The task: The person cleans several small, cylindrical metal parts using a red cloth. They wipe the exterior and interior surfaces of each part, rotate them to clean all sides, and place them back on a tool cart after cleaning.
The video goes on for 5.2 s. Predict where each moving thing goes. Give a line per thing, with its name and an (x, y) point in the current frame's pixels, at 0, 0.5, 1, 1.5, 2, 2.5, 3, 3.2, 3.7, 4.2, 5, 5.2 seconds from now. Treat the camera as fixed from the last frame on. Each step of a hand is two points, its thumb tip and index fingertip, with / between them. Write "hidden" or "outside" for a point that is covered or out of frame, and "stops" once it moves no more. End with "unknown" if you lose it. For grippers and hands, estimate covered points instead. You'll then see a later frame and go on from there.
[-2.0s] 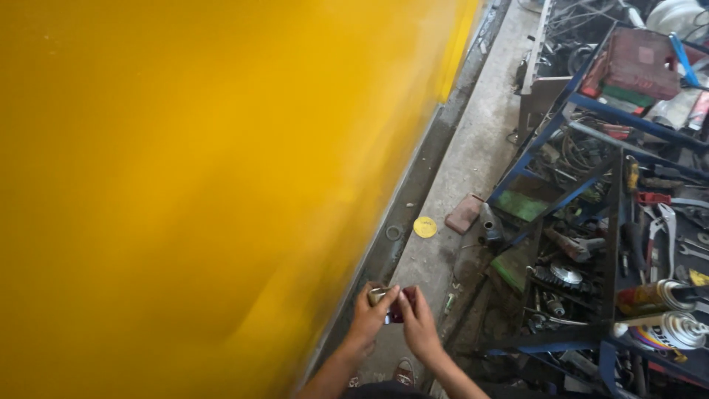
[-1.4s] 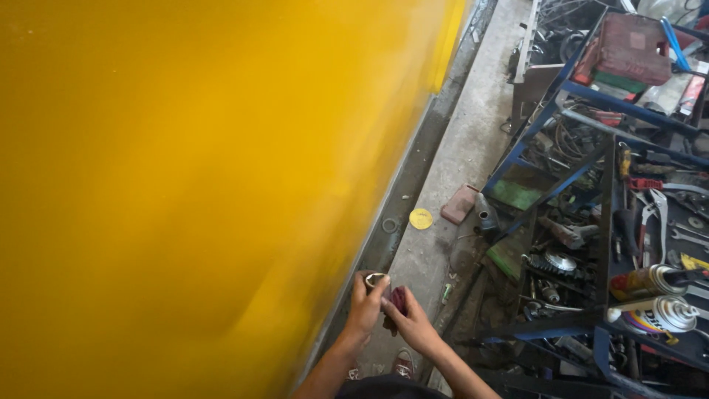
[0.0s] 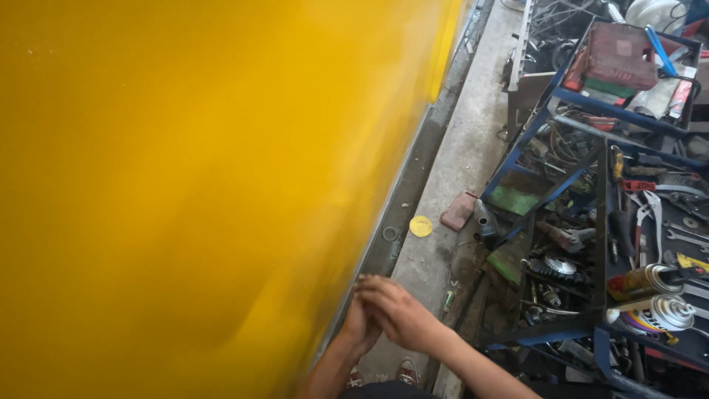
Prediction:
large chrome socket: hidden (370, 307) (371, 308) (372, 308) (373, 312) (364, 313) (356, 314) (357, 317) (365, 303) (375, 289) hidden hidden
left hand: (361, 285)/(378, 277) (361, 282)/(384, 293) (358, 279)/(383, 286) (361, 282)/(386, 281) (356, 288)/(375, 273) (356, 285)/(373, 278) (344, 294)/(362, 288) (348, 294)/(367, 283) (361, 293)/(375, 285) (354, 285)/(379, 281) (354, 292)/(369, 280) (354, 296)/(375, 280)
right hand: (375, 314)/(361, 295) (385, 301)/(366, 286) (383, 324)/(359, 312) (388, 308)/(367, 291) (379, 309)/(361, 295) (382, 315)/(358, 297) (367, 317)/(353, 305) (360, 317)/(351, 301) (367, 320)/(360, 309) (373, 321)/(356, 312) (369, 325)/(354, 300) (371, 314)/(356, 301)

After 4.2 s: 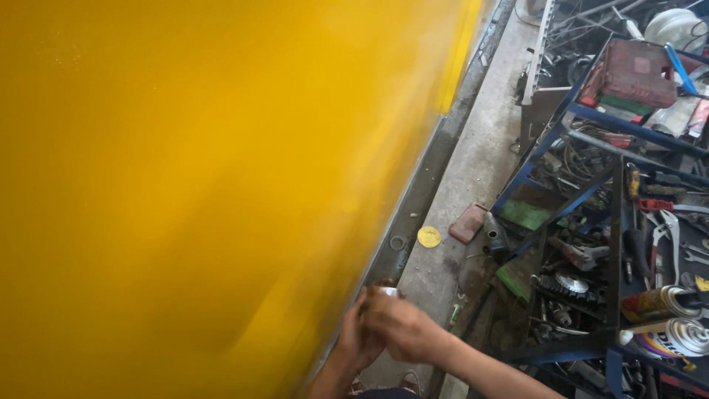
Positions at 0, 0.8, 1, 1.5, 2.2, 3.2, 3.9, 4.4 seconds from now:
left hand: (364, 292)/(390, 288) (365, 298)/(379, 287) (364, 303)/(385, 287) (365, 299)/(388, 293) (377, 301)/(394, 292) (363, 315)/(375, 299) (361, 309)/(373, 295) (352, 305)/(366, 294)

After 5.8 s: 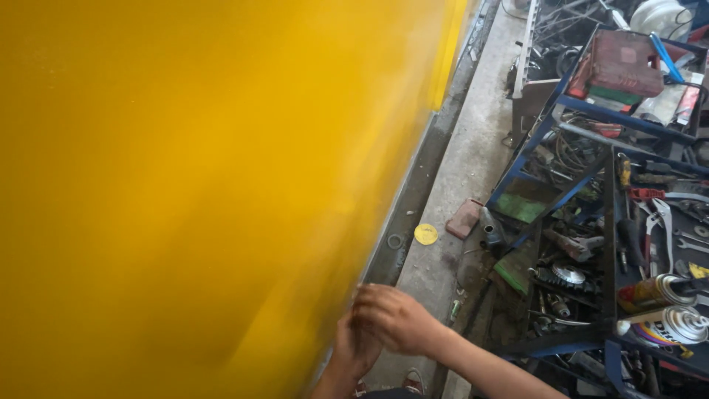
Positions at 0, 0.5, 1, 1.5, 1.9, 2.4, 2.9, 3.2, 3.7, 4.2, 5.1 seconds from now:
red cleaning cloth: hidden hidden hidden (426, 287) (439, 327) (514, 382) outside outside outside hidden hidden
large chrome socket: hidden (369, 311) (375, 314) (390, 301) (440, 292) (559, 318) outside outside outside hidden hidden
left hand: (355, 307)/(368, 297) (358, 299)/(369, 277) (357, 304)/(371, 286) (395, 303)/(387, 283) (435, 305)/(430, 281) (519, 347)/(534, 302) outside/(621, 390) outside outside outside outside
right hand: (371, 325)/(356, 311) (374, 312)/(369, 299) (379, 302)/(371, 289) (430, 280)/(424, 276) (449, 300)/(426, 317) (506, 336)/(498, 332) outside outside outside outside outside

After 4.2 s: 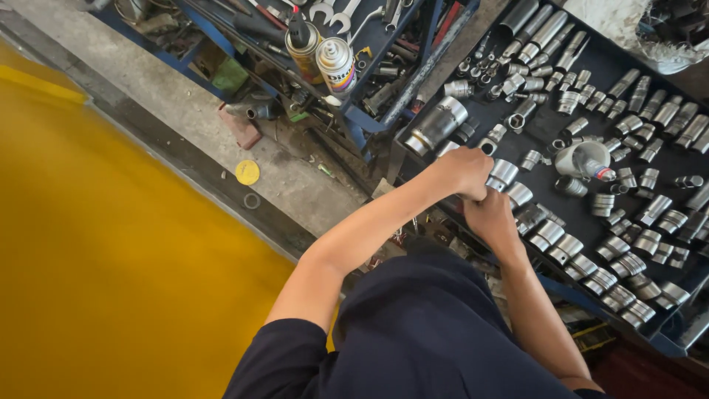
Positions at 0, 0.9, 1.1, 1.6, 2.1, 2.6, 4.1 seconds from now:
red cleaning cloth: hidden hidden hidden (515, 113) (435, 150) (254, 201) outside
chrome square-drive adapter with cross hole: (489, 144) (474, 145) (471, 143) (488, 109) (398, 138) (216, 213) outside
left hand: (474, 190)/(472, 179) (466, 176)/(469, 166) (463, 178)/(467, 168) (464, 182)/(471, 159) (424, 180)/(421, 161) (217, 216)/(225, 187) outside
right hand: (466, 195)/(464, 202) (483, 158)/(474, 138) (480, 156)/(474, 138) (490, 126)/(496, 99) (421, 132)/(403, 127) (229, 200)/(224, 200) outside

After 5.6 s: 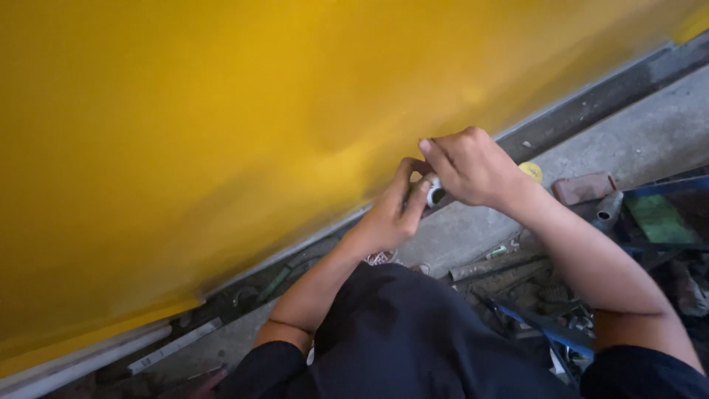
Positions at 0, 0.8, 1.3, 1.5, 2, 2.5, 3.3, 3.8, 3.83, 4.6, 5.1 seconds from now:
red cleaning cloth: hidden (448, 191) (457, 171) (446, 169) (429, 198) (439, 104) (464, 137) (451, 143) (451, 143) (433, 150) (441, 128)
chrome square-drive adapter with cross hole: (434, 192) (427, 190) (425, 170) (420, 184) (421, 177) (435, 138) (437, 140) (444, 169) (446, 170) (448, 127) (443, 125)
left hand: (429, 185)/(428, 173) (430, 201)/(423, 179) (419, 166)/(428, 161) (404, 167)/(433, 177) (399, 163)/(426, 152) (419, 112)/(449, 116) (424, 114)/(453, 107) (447, 134)/(456, 143) (449, 138)/(458, 144) (426, 114)/(456, 131) (421, 110)/(448, 110)
right hand: (425, 144)/(430, 159) (451, 164)/(440, 190) (459, 165)/(441, 173) (457, 171)/(449, 163) (431, 196)/(411, 178) (456, 138)/(431, 120) (464, 137)/(453, 112) (460, 146)/(463, 122) (461, 145)/(464, 126) (450, 157)/(451, 138) (445, 131)/(447, 112)

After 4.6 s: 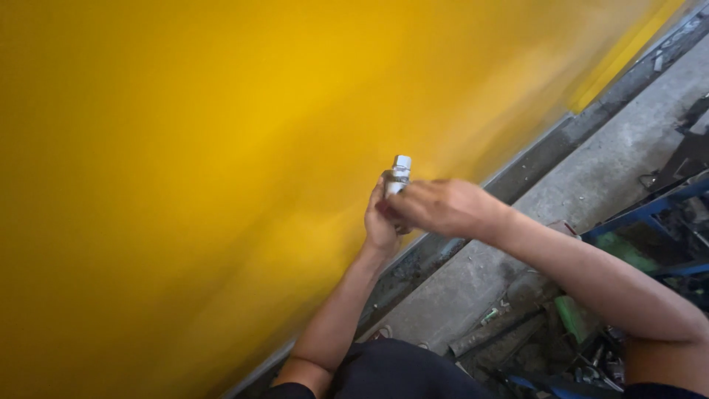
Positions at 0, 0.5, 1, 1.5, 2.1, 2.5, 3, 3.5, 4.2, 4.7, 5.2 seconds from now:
red cleaning cloth: (387, 208) (388, 190) (387, 180) (386, 171) (387, 214) (405, 183) (425, 158) (408, 207) (403, 208) (427, 181) (403, 218)
chrome square-drive adapter with cross hole: (397, 186) (392, 186) (393, 189) (393, 198) (394, 191) (406, 211) (413, 206) (415, 208) (402, 202) stops
left hand: (377, 180)/(404, 188) (371, 177)/(392, 174) (372, 183)/(393, 174) (372, 183)/(396, 183) (374, 187)/(392, 176) (390, 195)/(413, 192) (397, 192)/(418, 190) (396, 197)/(417, 189) (384, 187)/(409, 194) (388, 183)/(415, 189) (384, 181)/(411, 185)
right hand: (402, 212)/(398, 196) (392, 191)/(390, 177) (400, 218)/(387, 214) (393, 188)/(387, 180) (396, 220)/(384, 211) (399, 208)/(402, 194) (417, 166)/(427, 156) (416, 212)/(412, 200) (412, 222)/(413, 198) (429, 194)/(427, 173) (419, 241)/(397, 218)

